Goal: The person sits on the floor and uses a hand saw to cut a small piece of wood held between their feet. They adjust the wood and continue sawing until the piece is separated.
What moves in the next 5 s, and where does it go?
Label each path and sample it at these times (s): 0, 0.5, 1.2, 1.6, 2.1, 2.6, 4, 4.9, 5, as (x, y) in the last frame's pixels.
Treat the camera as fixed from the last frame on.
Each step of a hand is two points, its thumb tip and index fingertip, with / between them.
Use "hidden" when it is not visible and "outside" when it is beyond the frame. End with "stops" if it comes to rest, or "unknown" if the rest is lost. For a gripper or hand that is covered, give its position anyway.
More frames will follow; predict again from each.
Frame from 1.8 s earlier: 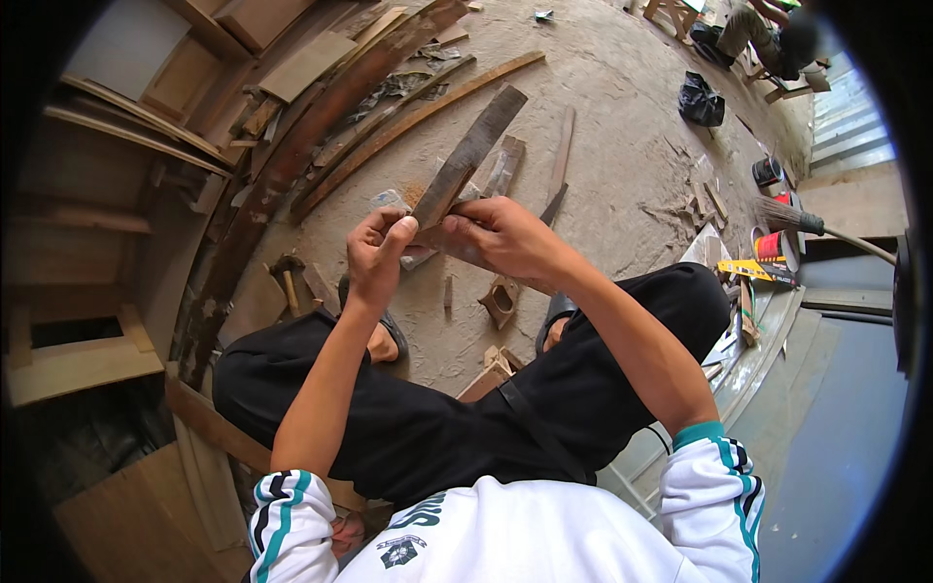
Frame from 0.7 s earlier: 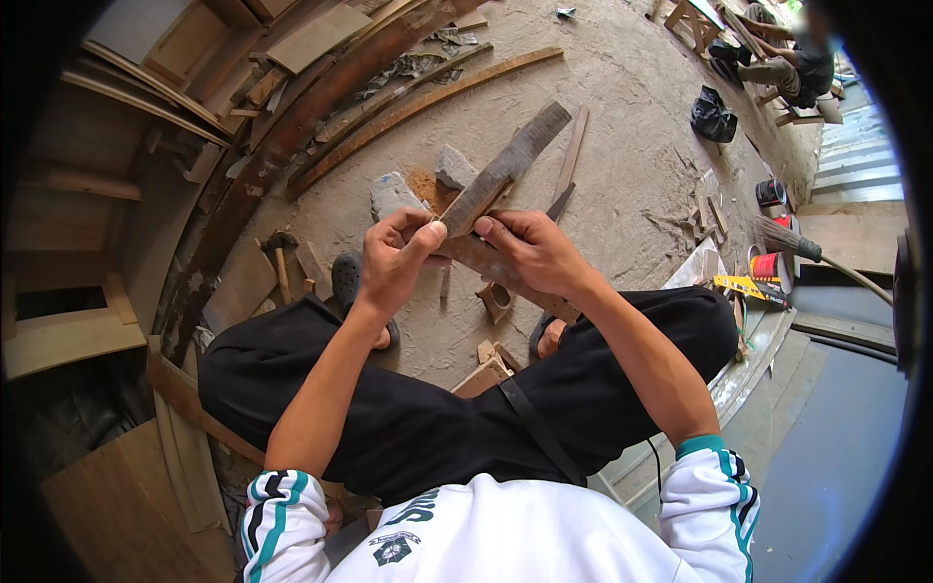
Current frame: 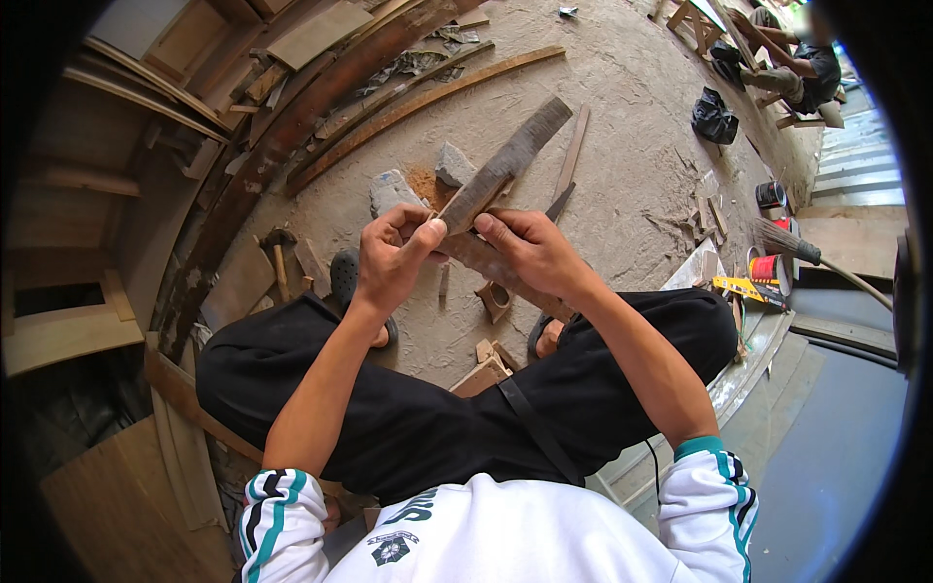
left hand: (437, 222)/(440, 221) (445, 237)/(443, 229) (419, 211)/(451, 226) (442, 237)/(442, 216) (439, 234)/(445, 221) (440, 235)/(442, 217) (453, 227)/(446, 200) (460, 232)/(433, 189) (460, 234)/(433, 191)

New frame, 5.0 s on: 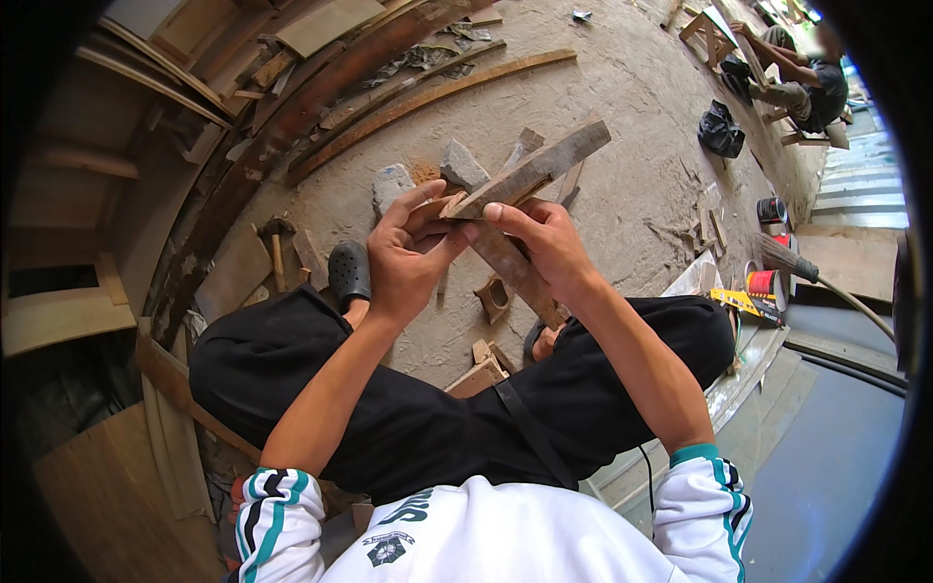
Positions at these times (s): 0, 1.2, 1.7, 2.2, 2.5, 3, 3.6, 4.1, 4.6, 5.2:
gray wooden strip with notched end: (528, 172) (526, 168) (533, 170) (488, 185) (492, 182) (482, 159) (456, 146) (454, 145) (473, 153) (366, 160)
flat brown wooden strip: (513, 271) (514, 268) (519, 270) (510, 287) (516, 282) (521, 253) (531, 232) (532, 233) (526, 244) (441, 193)
left hand: (471, 229)/(446, 184) (468, 227)/(449, 184) (479, 230)/(454, 186) (464, 255)/(462, 258) (465, 272)/(462, 240) (458, 251)/(445, 211) (445, 229)/(452, 212) (442, 230)/(450, 217) (457, 242)/(460, 225) (384, 209)/(388, 204)
right hand: (491, 210)/(484, 215) (491, 207)/(484, 215) (495, 208)/(485, 219) (470, 268)/(480, 268) (479, 265)/(482, 264) (516, 223)/(506, 206) (500, 241)/(485, 207) (497, 256)/(478, 209) (493, 197)/(490, 205) (554, 167)/(557, 170)

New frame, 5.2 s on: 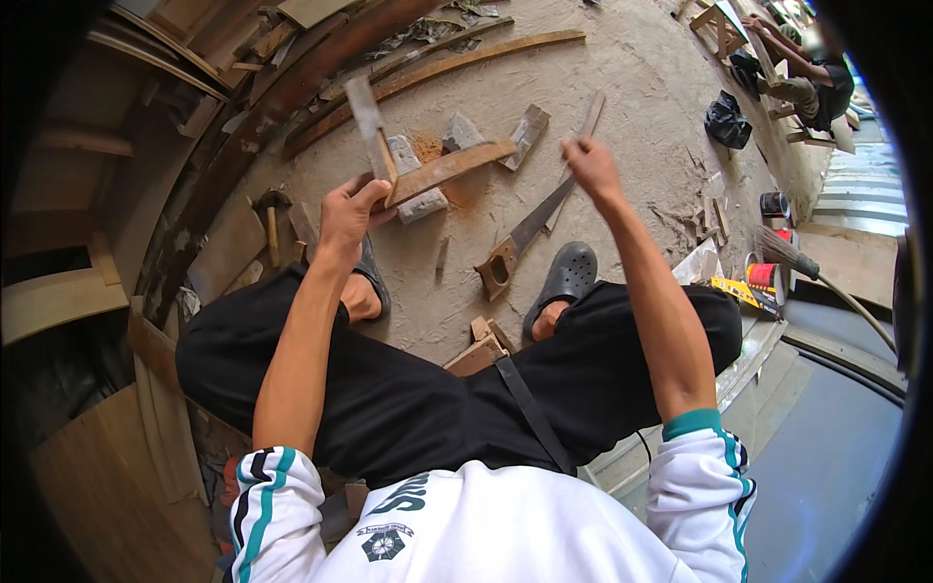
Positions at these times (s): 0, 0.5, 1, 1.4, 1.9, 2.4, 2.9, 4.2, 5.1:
gray wooden strip with notched end: (372, 131) (332, 185) (354, 167) (355, 156) (350, 141) (360, 125) (344, 134) (336, 122) (319, 112)
flat brown wooden strip: (449, 168) (412, 180) (439, 159) (447, 147) (445, 130) (471, 110) (455, 113) (447, 102) (437, 72)
small thin marking stick: hidden hidden hidden hidden hidden (418, 172) (402, 181) (398, 171) (378, 147)
left hand: (389, 182)/(393, 178) (366, 222)/(365, 220) (390, 202)/(384, 199) (395, 196)/(390, 188) (399, 181)/(385, 172) (416, 174)/(393, 162) (401, 178)/(376, 168) (394, 162)/(365, 153) (382, 152)/(358, 142)
right hand: (565, 148)/(568, 152) (494, 250)/(501, 248) (502, 250)/(514, 252) (498, 247)/(510, 249) (474, 179)/(476, 170) (436, 182)/(439, 171) (415, 205)/(418, 191) (410, 198)/(413, 188) (399, 159)/(402, 142)

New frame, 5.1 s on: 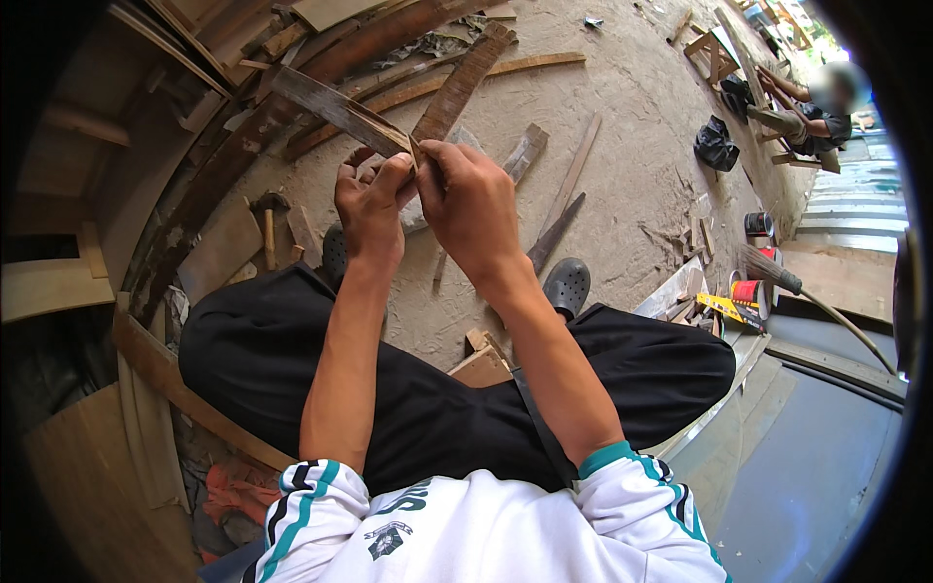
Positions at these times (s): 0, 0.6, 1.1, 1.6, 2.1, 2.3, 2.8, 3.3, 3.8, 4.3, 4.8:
gray wooden strip with notched end: (341, 112) (319, 119) (391, 136) (397, 148) (404, 207) (405, 221) (433, 238) (444, 265) (438, 269) (432, 273) (425, 278)
flat brown wooden strip: (461, 85) (428, 88) (490, 147) (545, 186) (568, 212) (585, 228) (556, 224) (550, 216) (502, 214) (442, 238) (424, 220)
small thin marking stick: (414, 150) (467, 236) (476, 243) (483, 248) (489, 253) stops
left hand: (403, 157)/(375, 146) (379, 152)/(375, 143) (422, 185)/(431, 183) (407, 180)/(424, 182) (413, 221)/(420, 230) (410, 236)/(413, 240) (430, 265)/(433, 266) (435, 280)/(428, 289) (441, 205)/(457, 209) (426, 204)/(435, 207) (425, 206)/(416, 197)
right hand: (424, 165)/(426, 149) (480, 243)/(480, 239) (502, 227)/(504, 231) (550, 180)/(540, 182) (574, 211)/(563, 199) (588, 225)/(581, 213) (587, 234)/(567, 218) (605, 242)/(563, 221) (564, 247)/(518, 226) (447, 315)/(450, 299) (488, 308)/(504, 296)

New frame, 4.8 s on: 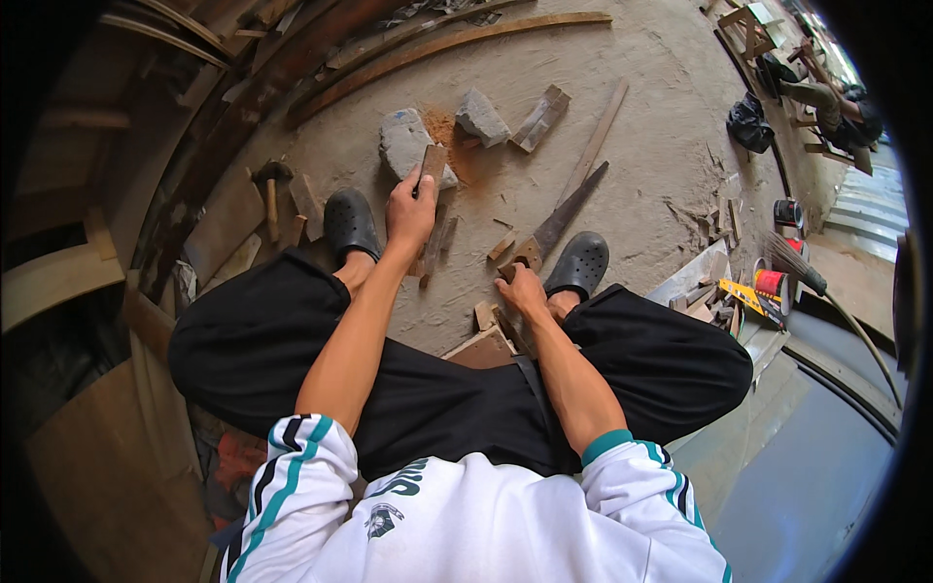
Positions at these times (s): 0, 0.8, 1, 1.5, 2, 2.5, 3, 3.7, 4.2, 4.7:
flat brown wooden strip: (427, 189) (427, 167) (424, 167) (442, 151) (439, 150) (435, 144) (434, 151) (444, 146) (437, 146) (432, 162)
hand saw with wooden handle: (550, 233) (553, 221) (555, 216) (615, 214) (527, 195) (539, 196) (481, 187) (479, 189) (463, 171) (451, 162)
left hand: (427, 175)/(419, 164) (429, 166)/(424, 151) (425, 173)/(416, 155) (444, 173)/(435, 148) (435, 190)/(439, 160) (431, 165)/(433, 162) (431, 160)/(433, 136) (438, 149)/(431, 144) (442, 139)/(432, 140) (431, 138)/(432, 135)
right hand: (498, 280)/(517, 267) (502, 282)/(520, 273) (505, 266)/(526, 265) (611, 235)/(604, 249) (540, 235)/(530, 258) (506, 246)/(512, 269) (483, 254)/(492, 266) (489, 243)/(485, 268) (482, 229)/(483, 262) (466, 222)/(473, 253)

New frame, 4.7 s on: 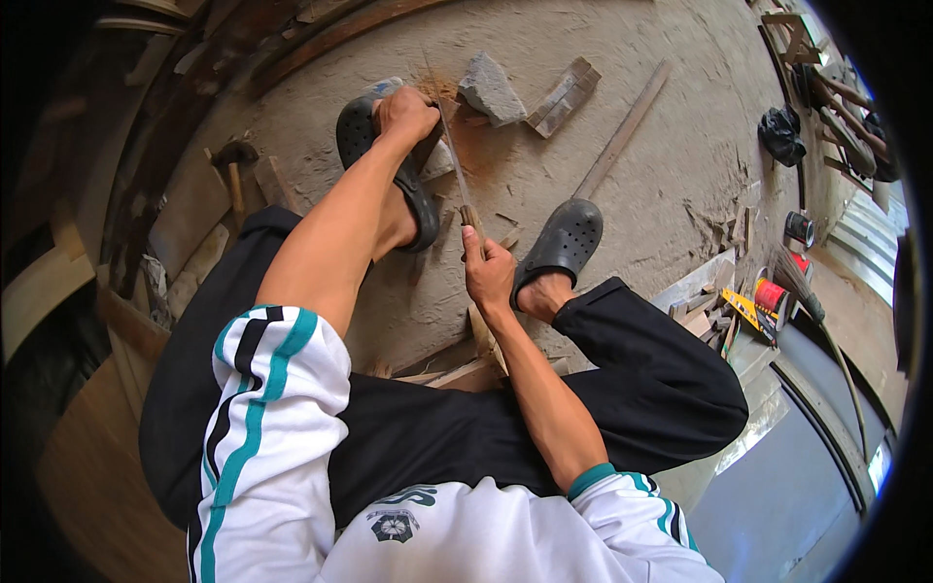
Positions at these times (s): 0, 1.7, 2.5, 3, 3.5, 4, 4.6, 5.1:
hand saw with wooden handle: (459, 178) (456, 164) (453, 145) (460, 171) (459, 176) (509, 159) (460, 178) (456, 167)
right hand: (468, 229)/(473, 260) (471, 210)/(475, 245) (471, 209)/(473, 243) (474, 228)/(479, 264) (471, 222)/(473, 255) (513, 220)/(498, 252) (473, 225)/(474, 257) (468, 222)/(471, 252)

